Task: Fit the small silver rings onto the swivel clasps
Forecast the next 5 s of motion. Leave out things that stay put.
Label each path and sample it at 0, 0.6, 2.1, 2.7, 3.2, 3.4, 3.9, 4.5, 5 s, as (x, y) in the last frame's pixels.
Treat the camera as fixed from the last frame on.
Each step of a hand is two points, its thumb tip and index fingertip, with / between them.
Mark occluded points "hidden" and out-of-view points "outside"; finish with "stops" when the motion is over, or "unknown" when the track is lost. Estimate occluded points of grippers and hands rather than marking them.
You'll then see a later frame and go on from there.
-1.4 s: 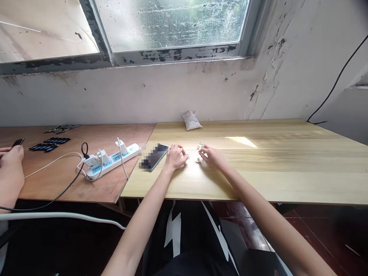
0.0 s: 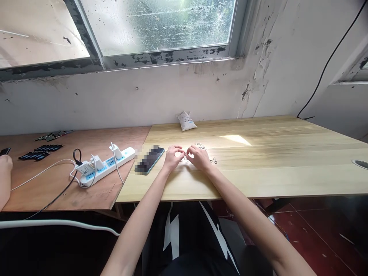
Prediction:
silver swivel clasp: (186, 154) (187, 153) (187, 151) (184, 154) (192, 161) (197, 164) stops
right hand: (186, 154)/(186, 154) (187, 152)/(186, 153) (187, 150)/(187, 157) (186, 154)/(183, 156) (194, 163)/(193, 165) (200, 162)/(197, 162) (199, 150)/(201, 154) (203, 152)/(204, 157) (201, 154)/(201, 155)

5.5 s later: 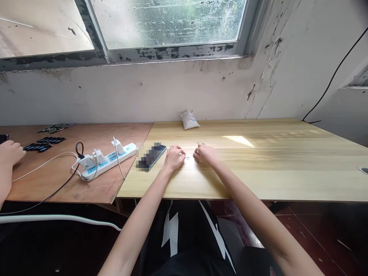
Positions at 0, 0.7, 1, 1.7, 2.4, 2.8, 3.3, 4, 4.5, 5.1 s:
silver swivel clasp: (194, 155) (189, 151) (188, 150) (190, 149) (190, 151) (189, 151) (188, 151) (190, 156) (191, 155) (197, 165)
small silver ring: (185, 156) (187, 152) (186, 151) (189, 149) (189, 151) (188, 152) (187, 151) (189, 156) (190, 156) hidden
left hand: (184, 155)/(186, 156) (188, 150)/(187, 151) (187, 150)/(186, 151) (189, 150)/(189, 151) (189, 151)/(189, 152) (187, 152)/(187, 153) (187, 151)/(188, 151) (188, 155)/(188, 156) (189, 157)/(190, 158) (176, 156)/(177, 157)
right hand: (196, 152)/(197, 155) (189, 148)/(186, 152) (188, 151)/(186, 152) (189, 149)/(188, 149) (189, 149)/(191, 156) (189, 151)/(189, 153) (188, 152)/(188, 152) (194, 159)/(190, 160) (194, 157)/(189, 158) (201, 167)/(199, 168)

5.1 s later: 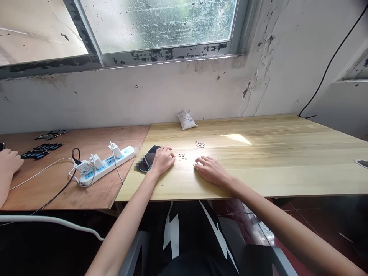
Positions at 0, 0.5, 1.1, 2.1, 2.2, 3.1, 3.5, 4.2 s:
small silver ring: hidden hidden hidden (179, 159) (179, 158) (181, 150) (183, 152) (183, 153)
left hand: (173, 158)/(174, 159) (174, 159)/(175, 159) (174, 158)/(176, 158) (179, 159)/(180, 159) (178, 158)/(180, 157) (181, 149)/(183, 151) (181, 153)/(182, 153) (183, 153)/(183, 154)
right hand: (198, 167)/(196, 169) (194, 143)/(194, 140) (191, 146)/(189, 144) (186, 153)/(185, 156) (186, 153)/(186, 156) (182, 152)/(184, 154) (187, 146)/(187, 149) (183, 151)/(184, 152)

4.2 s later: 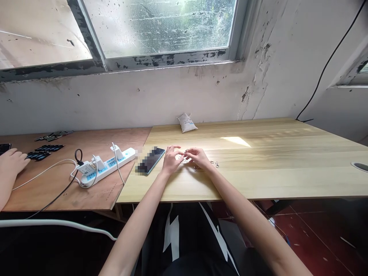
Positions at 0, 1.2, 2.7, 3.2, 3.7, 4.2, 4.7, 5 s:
silver swivel clasp: (186, 153) (185, 153) (187, 155) (186, 156) (196, 166) hidden hidden hidden
silver swivel clasp: hidden hidden hidden hidden hidden (194, 153) (186, 153) (184, 153)
right hand: (184, 153)/(185, 154) (184, 155)/(185, 156) (187, 156)/(187, 159) (185, 156)/(185, 158) (196, 161)/(195, 162) (195, 154)/(195, 157) (186, 154)/(187, 156) (185, 155)/(184, 156)

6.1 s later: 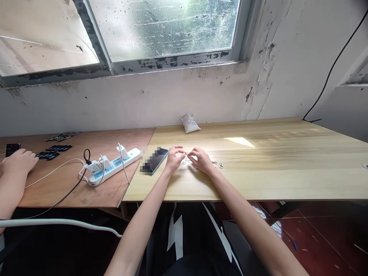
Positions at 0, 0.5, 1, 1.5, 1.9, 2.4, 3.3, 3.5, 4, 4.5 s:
silver swivel clasp: hidden hidden hidden (200, 157) (199, 155) (192, 156) stops
right hand: (189, 156)/(188, 156) (190, 155)/(187, 157) (203, 152)/(203, 154) (202, 157)/(202, 158) (200, 156)/(199, 156) (191, 156)/(192, 154) (190, 156)/(191, 156) (190, 157)/(191, 156) (192, 157)/(190, 156) (190, 157)/(188, 156)

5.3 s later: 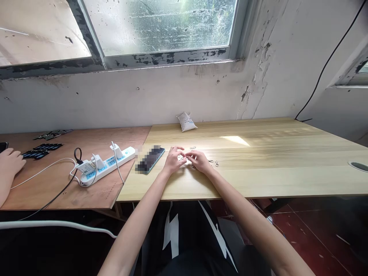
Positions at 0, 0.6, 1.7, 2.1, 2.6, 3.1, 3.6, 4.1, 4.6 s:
silver swivel clasp: (186, 156) (187, 155) (185, 154) (184, 153) (194, 159) hidden hidden hidden hidden
left hand: (185, 158)/(185, 159) (184, 156)/(184, 157) (183, 156)/(184, 157) (182, 153)/(182, 155) (179, 156)/(179, 157) (179, 158)/(179, 159) (185, 153)/(186, 149) (188, 155)/(189, 153) (187, 154)/(187, 155)
right hand: (187, 156)/(184, 158) (188, 156)/(186, 157) (189, 155)/(189, 157) (186, 152)/(183, 153) (193, 157)/(191, 159) (193, 148)/(193, 150) (195, 153)/(194, 154) (191, 153)/(190, 154) (188, 152)/(187, 155)

